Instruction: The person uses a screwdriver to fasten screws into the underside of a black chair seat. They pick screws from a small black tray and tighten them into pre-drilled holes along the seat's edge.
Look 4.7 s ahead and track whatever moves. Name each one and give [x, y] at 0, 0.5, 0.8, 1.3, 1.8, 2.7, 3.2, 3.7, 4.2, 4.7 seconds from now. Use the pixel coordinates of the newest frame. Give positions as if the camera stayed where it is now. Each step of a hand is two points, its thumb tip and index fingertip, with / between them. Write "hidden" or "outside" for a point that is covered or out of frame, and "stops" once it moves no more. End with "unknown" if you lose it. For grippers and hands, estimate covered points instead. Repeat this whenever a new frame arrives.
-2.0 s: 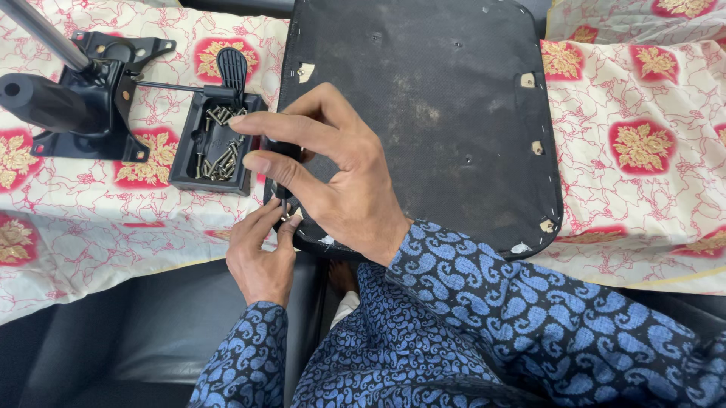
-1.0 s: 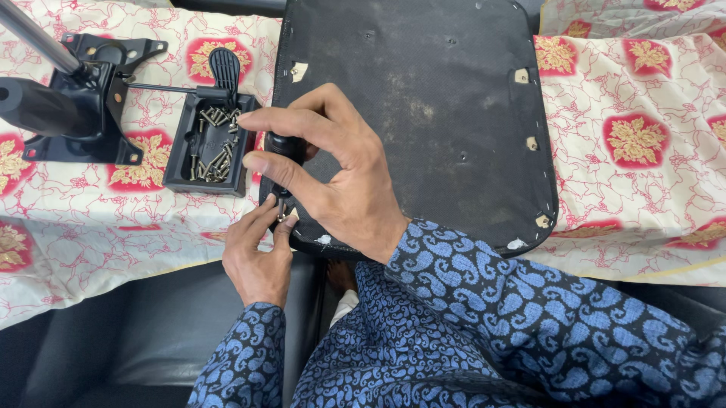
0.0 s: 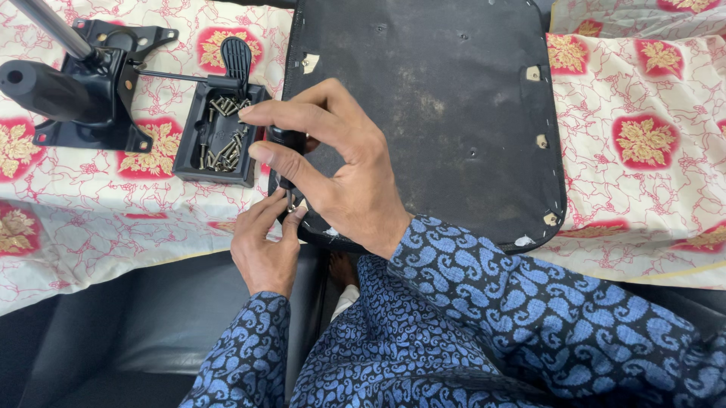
black-handled screwdriver: [287, 154] [282, 150] [284, 146] [278, 148] [286, 145] [295, 146] [286, 145] [285, 149] [275, 149] [272, 154]
right hand: [262, 158]/[257, 120] [261, 153]/[252, 104] [281, 136]/[263, 82] [278, 130]/[259, 81] [284, 125]/[265, 80] [284, 129]/[277, 96] [292, 122]/[268, 73] [287, 128]/[262, 86] [266, 148]/[245, 101] [256, 153]/[235, 108]

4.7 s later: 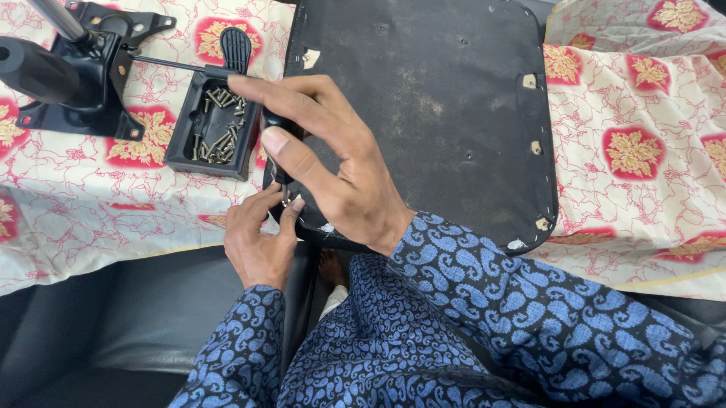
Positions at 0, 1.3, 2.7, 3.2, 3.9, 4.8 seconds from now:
right hand: [266, 141]/[248, 94] [264, 126]/[252, 81] [281, 112]/[265, 67] [284, 113]/[271, 56] [280, 120]/[264, 59] [281, 114]/[269, 62]

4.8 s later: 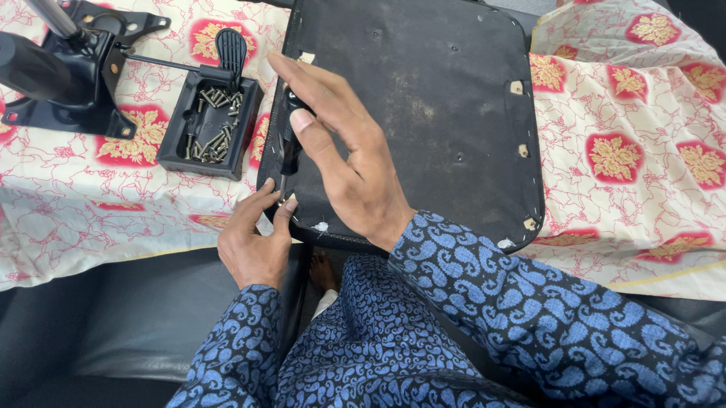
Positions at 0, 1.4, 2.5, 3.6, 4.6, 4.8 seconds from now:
right hand: [287, 116]/[275, 65] [272, 129]/[267, 94] [285, 124]/[276, 73] [294, 121]/[285, 78] [278, 140]/[267, 108] [277, 128]/[264, 69]

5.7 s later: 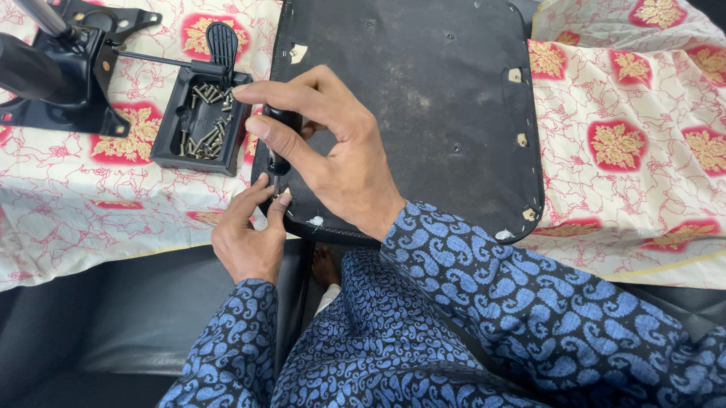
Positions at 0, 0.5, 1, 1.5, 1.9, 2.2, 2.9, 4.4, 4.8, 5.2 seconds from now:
black-handled screwdriver: [280, 138] [273, 136] [270, 127] [277, 130] [288, 134] [275, 133] [274, 133] [290, 137] [285, 131] [288, 129]
right hand: [259, 132]/[249, 95] [260, 129]/[252, 80] [271, 108]/[260, 55] [272, 113]/[257, 71] [274, 120]/[266, 90] [272, 116]/[261, 65] [268, 117]/[258, 77] [281, 122]/[269, 91] [280, 123]/[272, 64] [294, 115]/[291, 59]

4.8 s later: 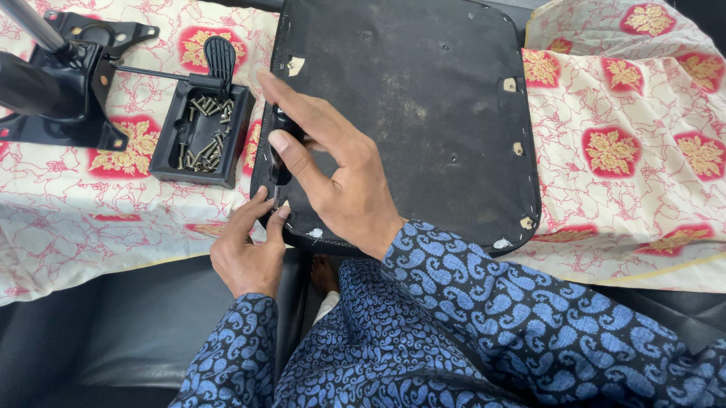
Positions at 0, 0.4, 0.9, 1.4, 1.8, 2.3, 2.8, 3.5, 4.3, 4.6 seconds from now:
right hand: [277, 140]/[268, 84] [290, 132]/[285, 79] [261, 154]/[245, 116] [258, 154]/[254, 114] [267, 143]/[255, 89] [270, 141]/[254, 96] [278, 134]/[260, 73] [271, 139]/[262, 101] [273, 141]/[270, 109] [294, 125]/[285, 73]

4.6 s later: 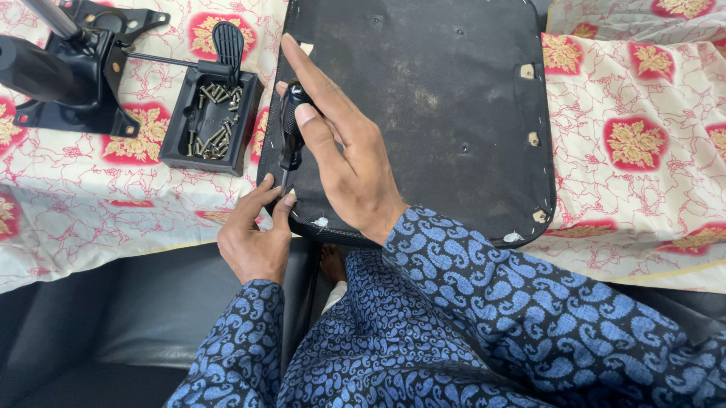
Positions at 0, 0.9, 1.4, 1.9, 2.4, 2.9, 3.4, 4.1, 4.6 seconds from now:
black-handled screwdriver: [292, 131] [285, 136] [284, 137] [292, 139] [280, 140] [274, 139] [274, 139] [275, 145] [275, 148]
left hand: [289, 199]/[276, 189] [286, 197]/[273, 186] [286, 197]/[273, 188] [288, 198]/[275, 187] [287, 199]/[274, 190] [286, 198]/[274, 190] [290, 201]/[255, 176] [289, 199]/[260, 176] [290, 198]/[262, 178]
right hand: [298, 110]/[290, 55] [264, 133]/[253, 84] [273, 136]/[262, 96] [272, 136]/[270, 96] [263, 139]/[257, 95] [272, 133]/[261, 89] [277, 125]/[259, 71] [254, 147]/[251, 106] [256, 146]/[246, 103]

